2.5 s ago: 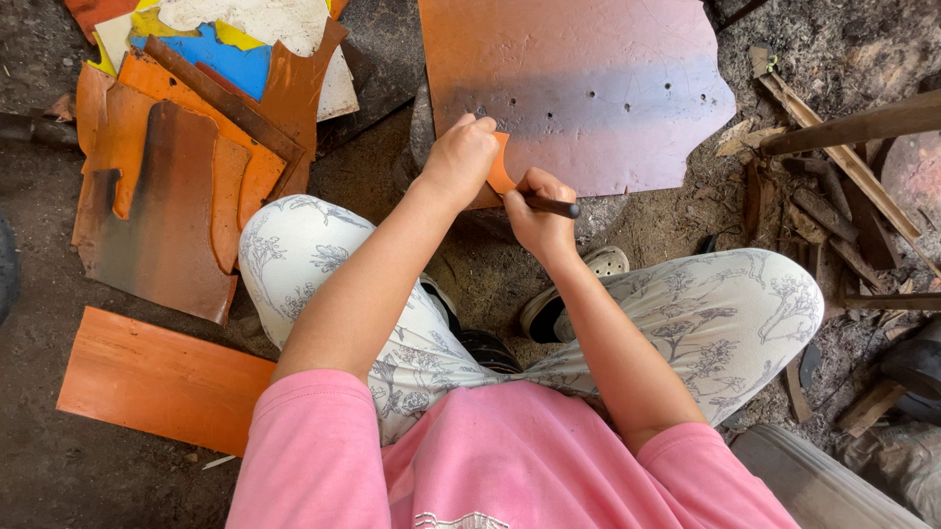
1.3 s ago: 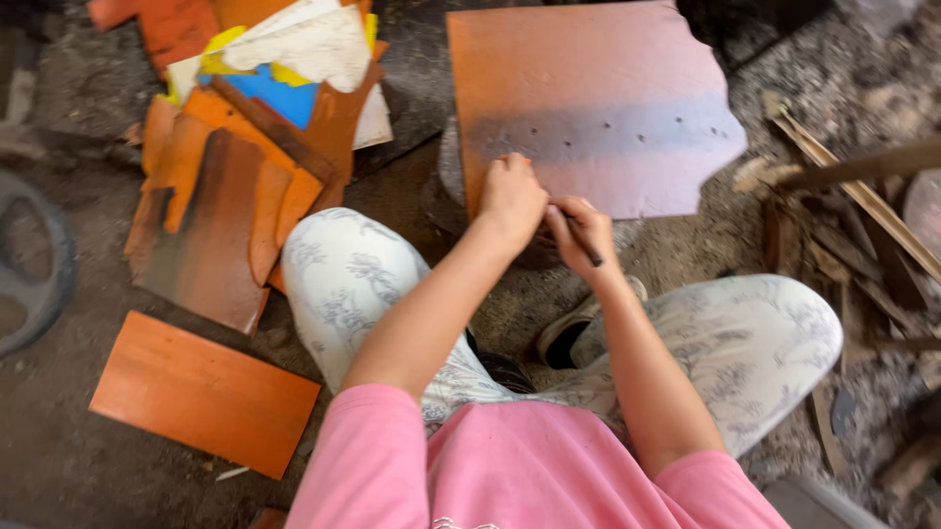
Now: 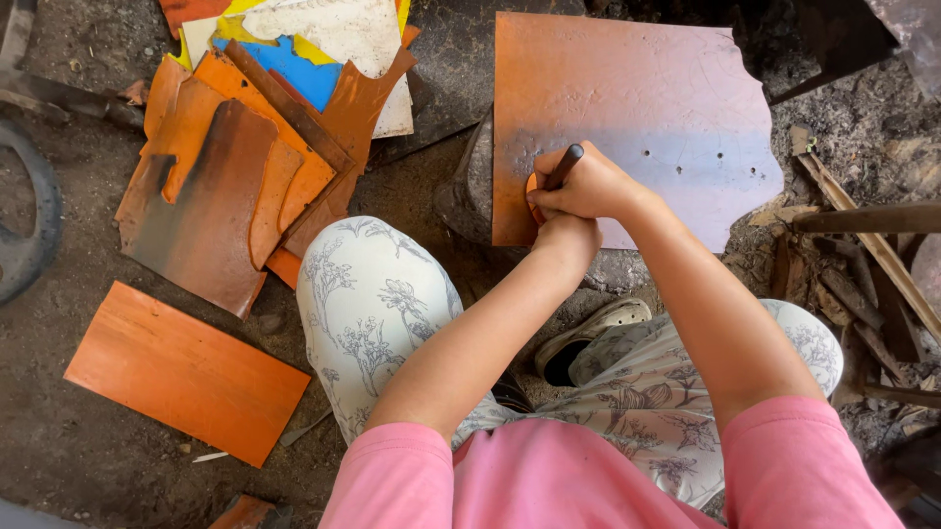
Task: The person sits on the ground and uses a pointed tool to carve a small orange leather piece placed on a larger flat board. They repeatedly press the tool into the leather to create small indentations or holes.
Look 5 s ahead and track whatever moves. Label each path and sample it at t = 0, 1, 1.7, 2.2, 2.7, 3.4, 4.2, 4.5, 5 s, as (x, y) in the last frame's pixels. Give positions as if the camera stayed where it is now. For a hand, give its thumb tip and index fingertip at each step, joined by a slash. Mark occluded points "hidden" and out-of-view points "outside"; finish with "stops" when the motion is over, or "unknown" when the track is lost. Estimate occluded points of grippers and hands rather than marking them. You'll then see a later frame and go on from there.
wooden-handled awl: (556, 176) (566, 173) (573, 145) (595, 152) (606, 210) (634, 216) (567, 252) (632, 224) (618, 196)
small curved orange piece: (537, 197) (544, 203) (544, 198) (542, 195) (535, 195) (613, 190) (549, 218) (591, 215) (578, 206)
left hand: (568, 233)/(562, 210) (579, 257)/(577, 251) (570, 247)/(565, 235) (561, 243)/(560, 233) (542, 207)/(541, 210) (488, 225)/(463, 207) (484, 205)/(480, 173) (511, 186)/(521, 161) (486, 159)/(488, 145)
right hand: (534, 195)/(553, 187) (541, 203)/(556, 196) (539, 168)/(557, 165) (561, 164)/(579, 163) (600, 158)/(589, 171) (618, 217)/(640, 210) (562, 259)/(571, 240) (628, 217)/(626, 209) (605, 203)/(608, 184)

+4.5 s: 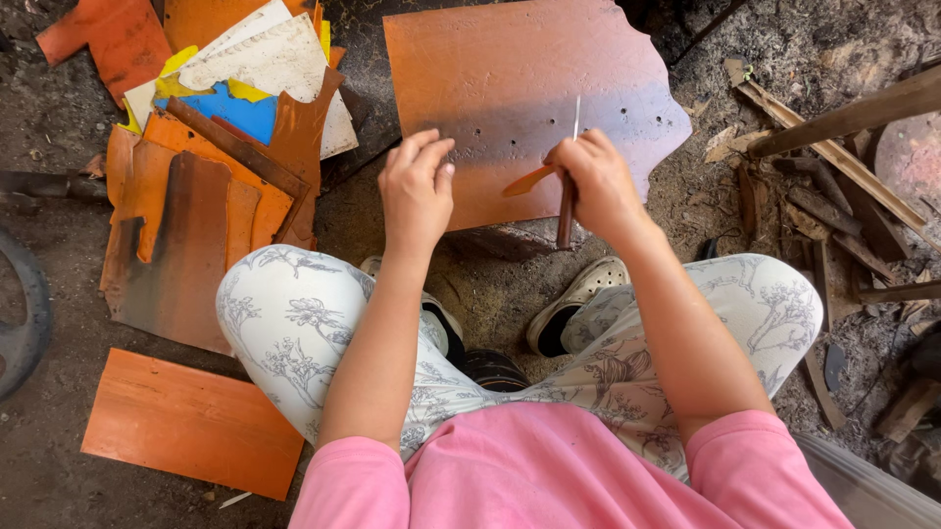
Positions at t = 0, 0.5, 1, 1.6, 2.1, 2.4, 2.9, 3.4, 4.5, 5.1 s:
wooden-handled awl: (569, 179) (553, 157) (521, 215) (530, 207) (537, 199) (588, 163) (616, 146) (618, 149) (552, 170) (551, 155)
small curved orange piece: (531, 181) (520, 176) (506, 175) (494, 184) stops
left hand: (448, 169)/(451, 144) (418, 150)/(417, 136) (453, 194)/(453, 169) (479, 215)/(478, 170) (465, 196)/(466, 165) (466, 179)/(465, 152) (489, 214)/(485, 169) (472, 193)/(470, 153) (495, 222)/(489, 167) (499, 221)/(493, 171)
right hand: (565, 175)/(559, 166) (543, 167)/(540, 148) (516, 215)/(511, 206) (514, 211)/(508, 186) (515, 199)/(523, 186) (560, 136)/(564, 145) (580, 126)/(592, 130) (581, 130)/(593, 131) (525, 158)/(521, 158) (530, 151)/(532, 140)

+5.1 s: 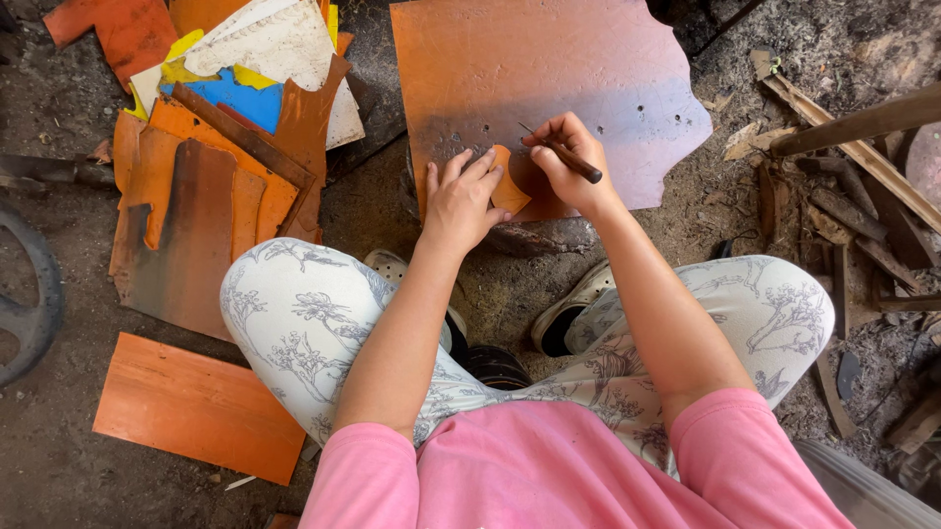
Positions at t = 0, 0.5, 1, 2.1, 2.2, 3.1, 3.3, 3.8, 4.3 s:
wooden-handled awl: (562, 153) (569, 140) (558, 136) (552, 178) (552, 184) (576, 210) (565, 228) (542, 256) (551, 257)
left hand: (505, 220)/(501, 168) (507, 219)/(501, 170) (506, 218)/(501, 175) (506, 212)/(503, 173) (506, 213)/(502, 173) (508, 212)/(499, 177) (507, 215)/(500, 178) (509, 211)/(502, 176) (499, 176)/(495, 167)
right hand: (540, 148)/(543, 136) (545, 134)/(553, 126) (521, 136)/(537, 143) (532, 168)/(538, 174) (530, 173)/(536, 180) (554, 200)/(559, 205) (548, 210)/(556, 217) (527, 228)/(537, 239) (531, 237)/(537, 242)

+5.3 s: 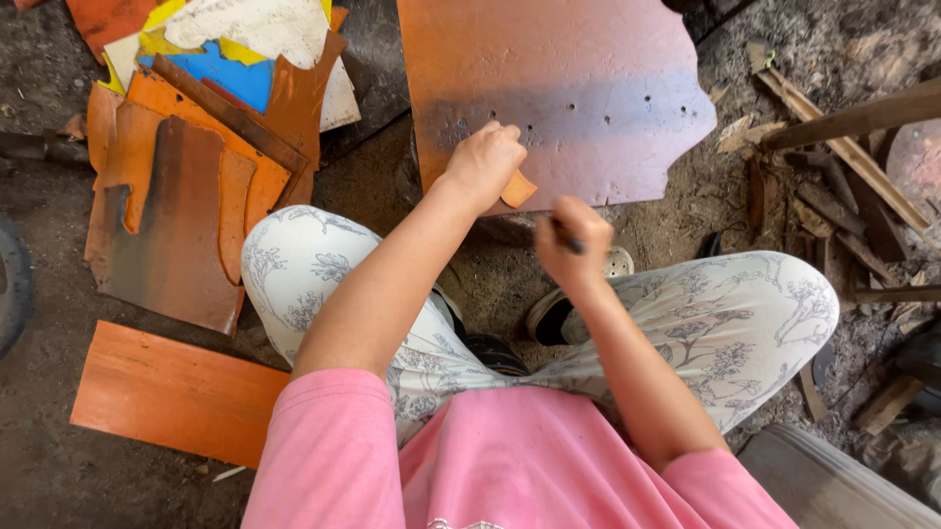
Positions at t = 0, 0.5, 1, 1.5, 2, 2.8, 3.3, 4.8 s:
wooden-handled awl: (565, 235) (615, 150) (529, 116) (530, 128) (521, 125) (521, 106) (535, 93) (568, 159)
small curved orange piece: (513, 181) (519, 180) (523, 179) (536, 188) (529, 185) (518, 176) (514, 171) (514, 165)
left hand: (503, 161)/(509, 162) (528, 178)/(514, 163) (556, 182)/(542, 168) (567, 191)/(555, 179) (562, 192)/(552, 180) (546, 193)/(541, 176) (543, 187)/(539, 174) (523, 182)/(518, 156)
right hand: (552, 213)/(561, 226) (586, 124)/(597, 152) (497, 145)/(521, 140) (507, 167)/(531, 154) (499, 158)/(526, 144) (495, 131)/(523, 123) (504, 118)/(530, 111) (539, 140)/(550, 151)

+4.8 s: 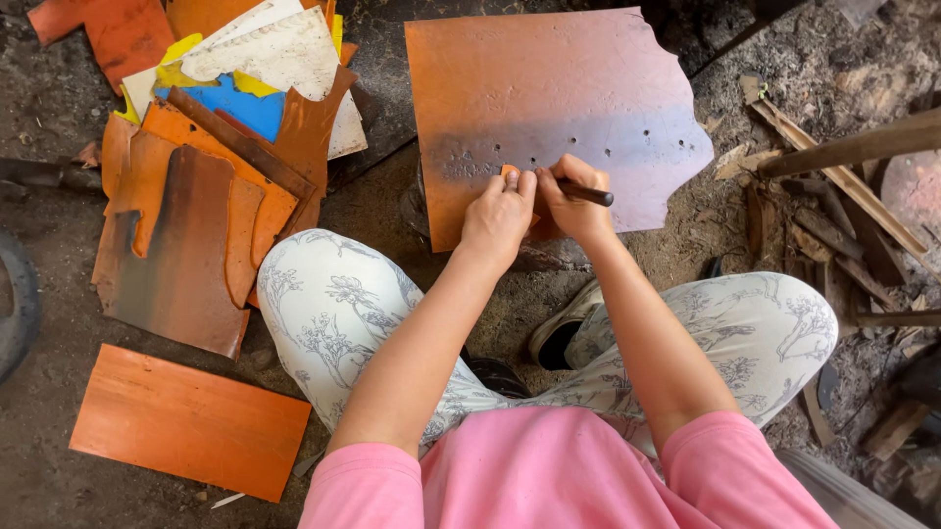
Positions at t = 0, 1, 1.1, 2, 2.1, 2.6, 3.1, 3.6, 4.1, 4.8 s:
wooden-handled awl: (570, 188) (561, 207) (532, 219) (606, 214) (598, 215) (541, 238) (538, 235) (544, 231) stops
small curved orange piece: (518, 194) (511, 200) (509, 198) (571, 192) (562, 192) (497, 212) stops
left hand: (526, 210)/(521, 185) (472, 179)/(450, 149) (432, 180)/(401, 165) (423, 218)/(406, 201) (425, 211)/(404, 187) (491, 223)/(480, 185) (493, 221)/(494, 185) (498, 233)/(497, 182) (493, 218)/(496, 182) (494, 221)/(492, 184)
right hand: (541, 170)/(552, 180) (539, 192)/(534, 206) (508, 223)/(531, 214) (575, 207)/(601, 208) (561, 204)/(588, 207) (515, 244)/(537, 236) (515, 237)/(534, 234) (524, 231)/(540, 229) stops

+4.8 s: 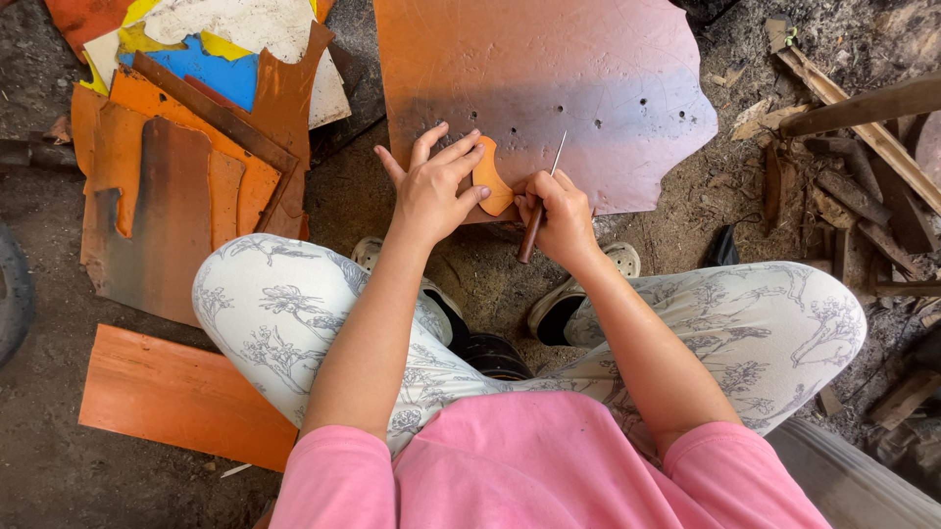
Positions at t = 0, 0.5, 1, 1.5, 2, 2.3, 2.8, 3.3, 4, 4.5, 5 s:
wooden-handled awl: (541, 201) (542, 201) (549, 197) (550, 176) (537, 181) (533, 177) (526, 184) (571, 185) (579, 192) (593, 197) (612, 187)
small curved orange piece: (490, 178) (490, 178) (491, 178) (495, 176) (494, 176) (495, 176) (495, 175) (496, 173) (558, 159) (553, 171) (546, 178)
left hand: (486, 195)/(484, 153) (488, 198)/(484, 154) (490, 196)/(487, 153) (487, 196)/(489, 154) (488, 195)/(493, 154) (488, 191)/(493, 153) (490, 193)/(494, 154) (491, 195)/(488, 145) (399, 171)/(387, 154) (392, 166)/(377, 143) (435, 152)/(429, 130)
right hand: (522, 200)/(536, 199) (522, 198)/(534, 196) (519, 186)/(535, 184) (532, 151)/(535, 163) (519, 152)/(526, 169) (513, 153)/(524, 168) (508, 169)/(519, 174) (539, 158)/(545, 160) (554, 191)/(573, 183) (579, 180)/(590, 181) (586, 158)/(605, 176)

